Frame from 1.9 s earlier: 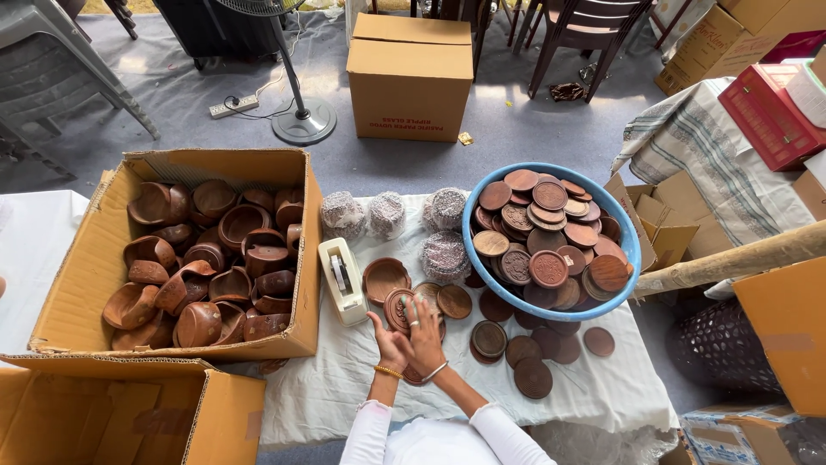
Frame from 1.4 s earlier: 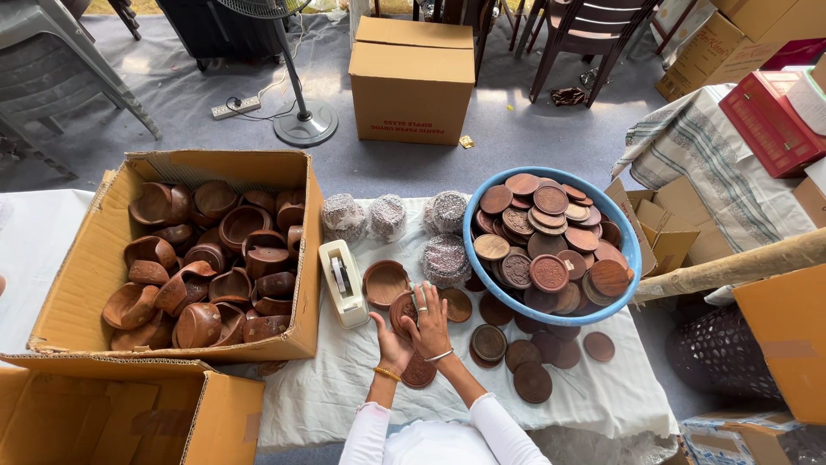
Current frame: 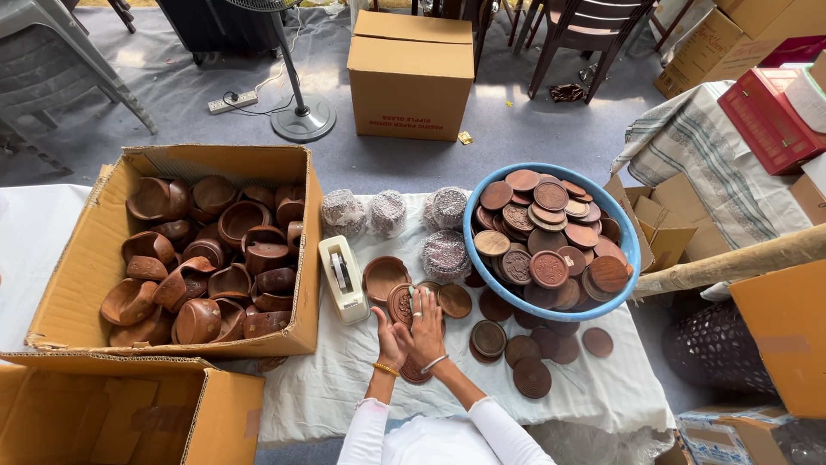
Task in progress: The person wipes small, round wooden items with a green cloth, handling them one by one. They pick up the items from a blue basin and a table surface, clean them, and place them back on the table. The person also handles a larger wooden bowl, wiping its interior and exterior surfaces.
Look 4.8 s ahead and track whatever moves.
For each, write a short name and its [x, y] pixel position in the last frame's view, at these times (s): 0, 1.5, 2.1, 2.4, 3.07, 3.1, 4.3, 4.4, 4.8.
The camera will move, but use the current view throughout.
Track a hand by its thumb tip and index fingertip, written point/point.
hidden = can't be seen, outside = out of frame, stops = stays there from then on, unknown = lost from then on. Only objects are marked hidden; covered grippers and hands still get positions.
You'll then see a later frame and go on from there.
left hand: [371, 307]/[404, 293] [375, 310]/[407, 298] [380, 310]/[407, 298] [375, 313]/[405, 298] [375, 308]/[409, 296] [375, 307]/[410, 296] [427, 330]/[427, 315] [425, 327]/[423, 309] [421, 325]/[415, 311]
right hand: [394, 324]/[416, 290] [419, 315]/[405, 299] [397, 318]/[400, 288] [401, 332]/[417, 302] [398, 324]/[418, 292] [397, 328]/[416, 296] [418, 300]/[408, 286] [424, 293]/[419, 282] [403, 315]/[393, 305]

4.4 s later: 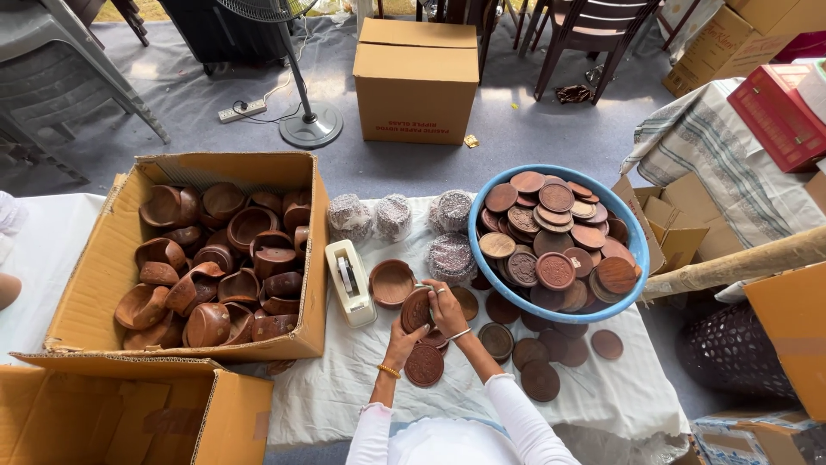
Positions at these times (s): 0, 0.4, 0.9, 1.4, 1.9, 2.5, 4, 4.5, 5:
round carved wooden coaster: [417, 311] [419, 319] [420, 311] [414, 325] [416, 305] [418, 312] [413, 308] [413, 323] [428, 330]
small green cloth: [421, 287] [403, 299] [430, 287] [407, 309] [439, 292] [426, 292] [425, 365] [416, 320] [399, 335]
left hand: [429, 327]/[427, 309] [426, 325]/[419, 312] [431, 325]/[422, 300] [416, 336]/[415, 328] [417, 310]/[405, 297] [424, 320]/[417, 306] [415, 311]/[390, 290] [404, 312]/[424, 304] [404, 329]/[427, 316]
right hand: [427, 293]/[421, 282] [406, 315]/[395, 306] [437, 281]/[431, 285] [411, 309]/[410, 305] [443, 293]/[437, 291] [432, 282]/[429, 290] [413, 336]/[417, 334] [419, 332]/[420, 308] [406, 344]/[397, 317]

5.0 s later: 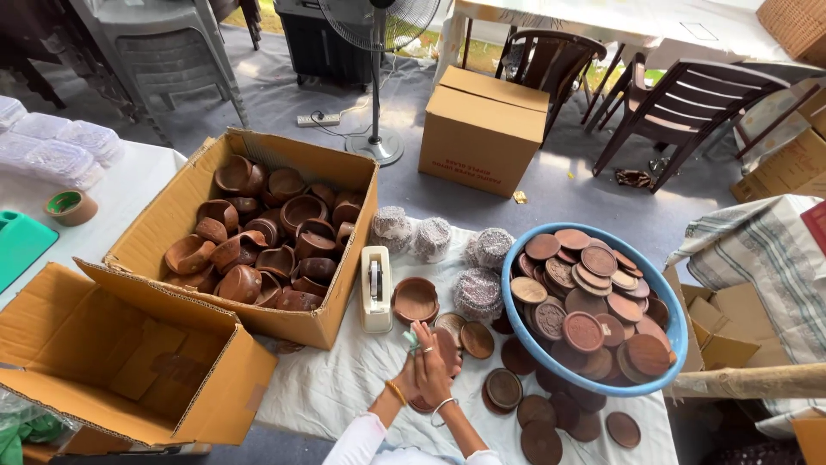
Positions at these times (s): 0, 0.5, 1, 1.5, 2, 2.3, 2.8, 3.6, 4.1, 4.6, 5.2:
round carved wooden coaster: [438, 349] [431, 344] [435, 341] [424, 335] [425, 330] [444, 344] [428, 341] [416, 332] [420, 337] [422, 335] [426, 314]
small green cloth: [412, 340] [411, 331] [410, 330] [419, 347] [429, 346] [432, 342] [413, 326] [423, 337] [412, 341] [414, 350] [427, 344]
left hand: [415, 340]/[440, 335] [406, 327]/[436, 328] [403, 329]/[433, 323] [407, 318]/[435, 321] [408, 318]/[432, 314] [429, 335]/[458, 343] [405, 326]/[428, 322] [394, 321]/[420, 314] [400, 324]/[424, 319] [405, 317]/[432, 314] [422, 316]/[430, 311]
right hand: [416, 349]/[414, 323] [411, 345]/[414, 321] [409, 347]/[409, 322] [425, 347]/[423, 326] [435, 343]/[440, 320] [433, 334]/[431, 326] [414, 344]/[412, 320] [429, 333]/[431, 310] [412, 338]/[418, 313] [422, 337]/[428, 313] [434, 331]/[454, 312]

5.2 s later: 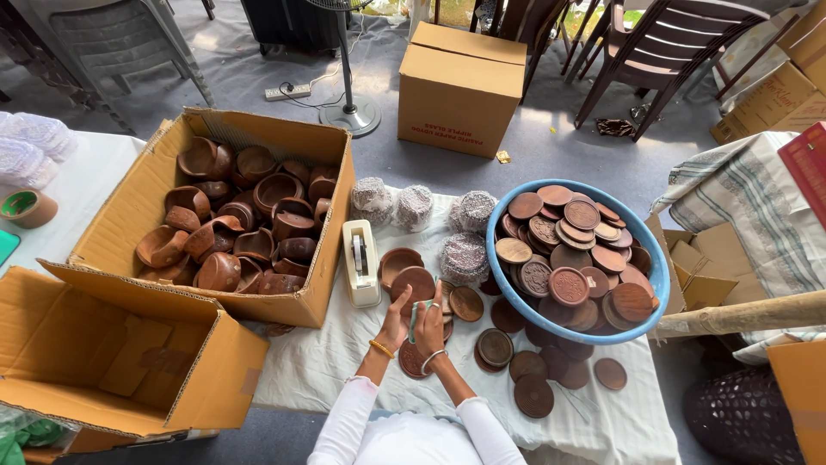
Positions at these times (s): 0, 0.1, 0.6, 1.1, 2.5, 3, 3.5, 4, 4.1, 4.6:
round carved wooden coaster: [413, 287] [420, 291] [417, 302] [431, 312] [417, 313] stops
small green cloth: [416, 318] [420, 321] [419, 292] [430, 291] [419, 299] [415, 304] [426, 306] [418, 299] [423, 295] [406, 306]
left hand: [409, 290]/[418, 283] [411, 287]/[424, 284] [395, 289]/[415, 290] [415, 301]/[421, 302] [423, 325]/[424, 302] [415, 327]/[417, 318] [421, 327]/[419, 309] [420, 329]/[417, 322] [419, 326]/[416, 321] [417, 334]/[416, 330]
right hand: [422, 304]/[441, 283] [428, 300]/[445, 280] [408, 307]/[407, 282] [411, 313]/[405, 288] [435, 275]/[432, 279] [421, 282]/[422, 285] [444, 283]/[437, 291] [425, 280]/[426, 281] [435, 275]/[432, 280] [400, 293]/[407, 297]

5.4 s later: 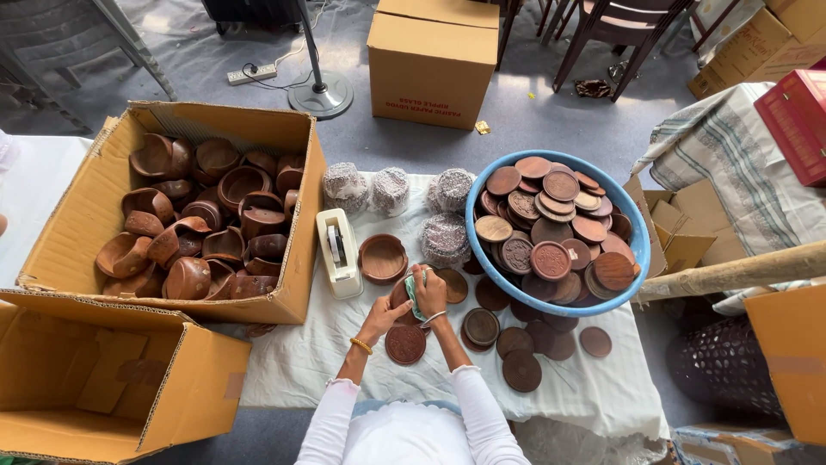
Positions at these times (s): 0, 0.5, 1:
round carved wooden coaster: [403, 296] [402, 271] [376, 255]
small green cloth: [413, 294] [402, 328] [415, 330]
left hand: [412, 303]/[415, 303] [401, 275]/[397, 263] [374, 265]/[376, 250]
right hand: [412, 266]/[415, 275] [403, 289]/[400, 295] [414, 306]/[411, 318]

